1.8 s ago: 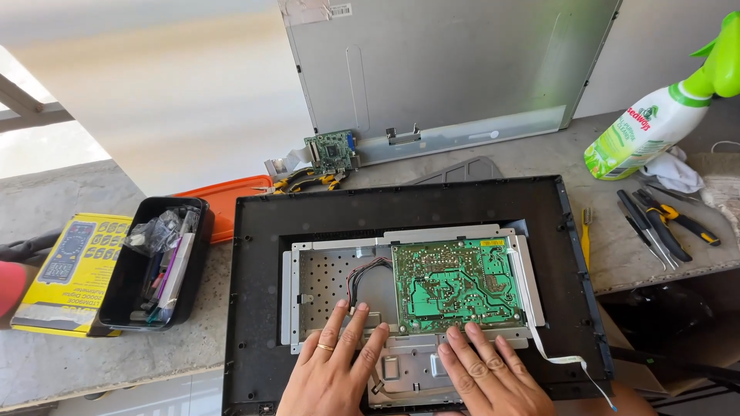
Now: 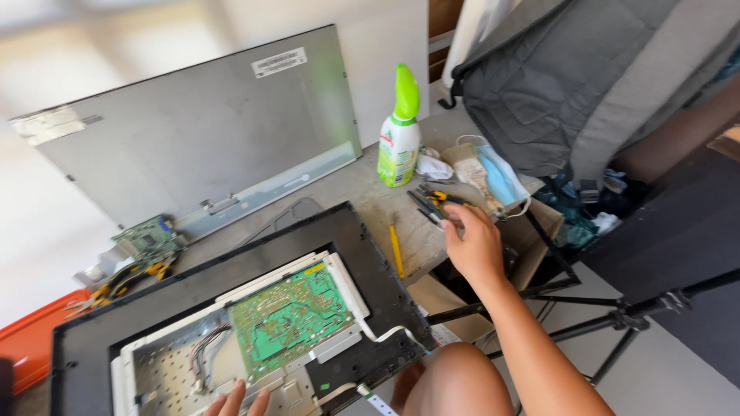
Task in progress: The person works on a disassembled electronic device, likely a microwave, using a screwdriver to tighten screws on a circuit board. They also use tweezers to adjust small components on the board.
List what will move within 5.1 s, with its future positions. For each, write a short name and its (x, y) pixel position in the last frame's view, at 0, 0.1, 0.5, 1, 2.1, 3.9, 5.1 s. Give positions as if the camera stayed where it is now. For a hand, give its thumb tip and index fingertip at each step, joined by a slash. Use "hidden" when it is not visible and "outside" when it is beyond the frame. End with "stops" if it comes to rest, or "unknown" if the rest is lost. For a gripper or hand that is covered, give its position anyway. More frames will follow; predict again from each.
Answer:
black monitor housing with metal chassis and green circuit board: (245, 335) (245, 335) (253, 346) (265, 359) (286, 389) outside (235, 331)
small black precision screwdriver: hidden hidden hidden hidden hidden (363, 244) (375, 210)
right hand: (447, 223)/(446, 206) (438, 237)/(434, 228) (406, 296)/(403, 278) (416, 283)/(411, 266) (430, 303)/(418, 285) (411, 323)/(404, 306) (376, 216)/(374, 219)

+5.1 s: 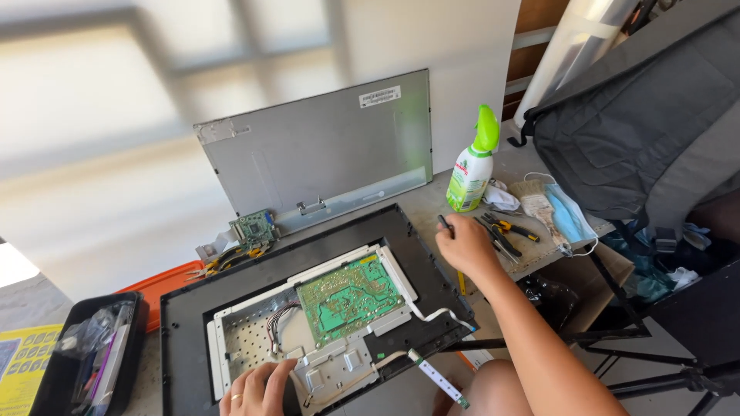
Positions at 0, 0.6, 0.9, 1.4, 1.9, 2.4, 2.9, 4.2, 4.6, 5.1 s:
black monitor housing with metal chassis and green circuit board: (314, 314) (337, 309) stops
small black precision screwdriver: (447, 228) (447, 251) (354, 281) (324, 291) (318, 297) (314, 308) hidden hidden hidden hidden
left hand: (322, 396)/(296, 357) (334, 397)/(309, 341) (354, 409)/(311, 325) (300, 321)/(286, 300) (295, 320)/(307, 295) (334, 319)/(341, 314) (344, 312)/(336, 325) (344, 415)/(310, 341) (314, 406)/(308, 349) (310, 405)/(307, 349)
right hand: (446, 234)/(442, 237) (451, 256)/(445, 237) (369, 275)/(370, 247) (344, 301)/(342, 269) (343, 303)/(340, 276) (325, 310)/(324, 290) (329, 299)/(321, 290) (325, 299)/(322, 312) (331, 290)/(337, 321) (334, 282)/(343, 312)

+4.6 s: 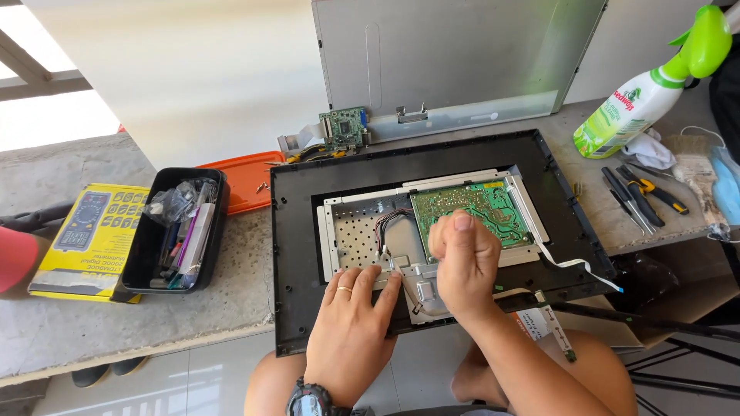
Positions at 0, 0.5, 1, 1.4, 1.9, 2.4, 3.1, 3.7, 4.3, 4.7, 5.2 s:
left hand: (390, 329)/(397, 272) (387, 327)/(396, 272) (390, 332)/(396, 270) (385, 321)/(388, 270) (378, 309)/(383, 267) (378, 307)/(383, 270) (409, 330)/(383, 270) (415, 266)/(439, 251) (458, 239)/(484, 239) (446, 232)/(463, 232) (436, 229)/(452, 232)
right hand: (463, 217)/(455, 254) (466, 208)/(462, 245) (443, 209)/(433, 207) (455, 251)/(454, 263) (448, 253)/(462, 271) (449, 258)/(466, 270) (459, 243)/(460, 255) (397, 207)/(384, 158) (659, 201)/(675, 181) (642, 201)/(656, 179) (683, 199)/(682, 198)

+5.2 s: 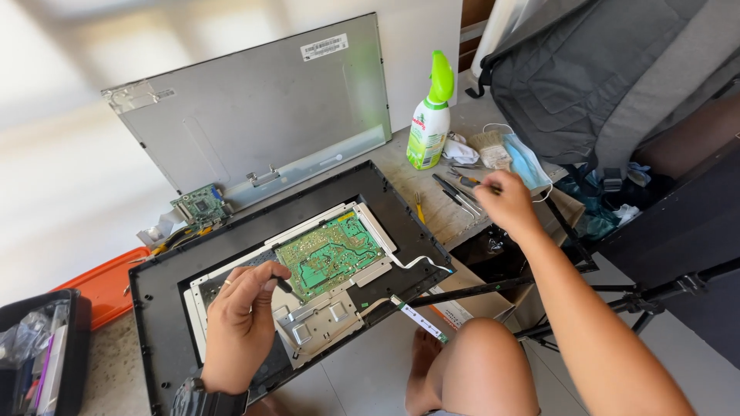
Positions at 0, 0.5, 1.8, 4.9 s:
pliers with black and yellow handles: (475, 184) (365, 289) (321, 280) hidden
left hand: (267, 281)/(285, 278) (267, 277)/(284, 279) (287, 272)/(301, 271) unknown
right hand: (480, 190)/(481, 188) (373, 302)/(344, 283) (344, 293)/(318, 263) outside

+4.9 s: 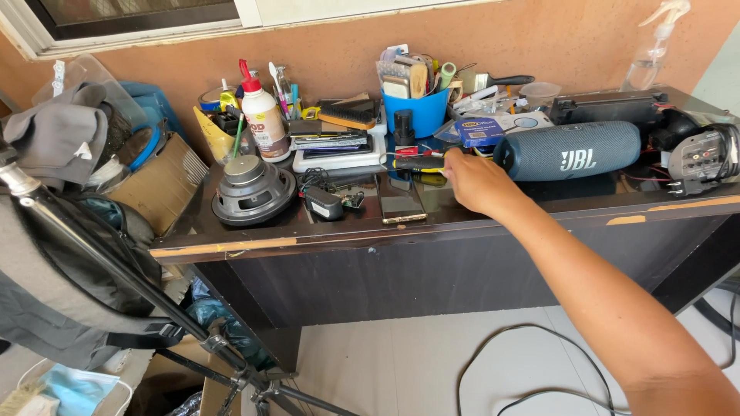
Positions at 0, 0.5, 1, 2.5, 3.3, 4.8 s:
large yellow and black screwdriver: (425, 165) (420, 158) outside outside hidden hidden
right hand: (447, 176)/(452, 173) (428, 166)/(437, 158) outside outside unknown

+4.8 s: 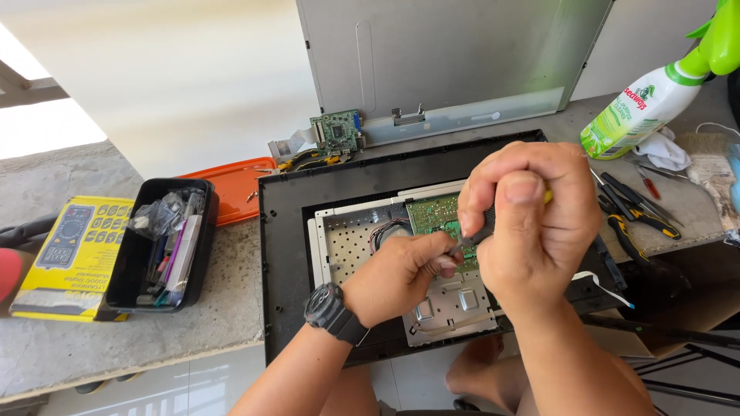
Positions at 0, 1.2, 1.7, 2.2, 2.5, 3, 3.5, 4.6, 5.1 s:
large yellow and black screwdriver: (482, 226) (471, 221) (471, 230) (444, 210) (462, 219) (468, 208) (477, 214) (503, 203) (583, 197)
left hand: (440, 256)/(453, 266) (435, 263)/(455, 256) (442, 261)/(442, 250) (439, 271)/(426, 263) (435, 276)/(428, 269) (420, 269)/(426, 267) (421, 268)/(426, 270) (426, 270)/(424, 272) (397, 247)/(399, 240)
right hand: (521, 177)/(497, 180) (538, 210)/(464, 179) (433, 259)/(439, 225) (444, 254)/(442, 245) (441, 257)/(446, 252) (450, 256)/(439, 244) (443, 253)/(447, 241) (472, 243)/(479, 222) (513, 229)/(531, 202)

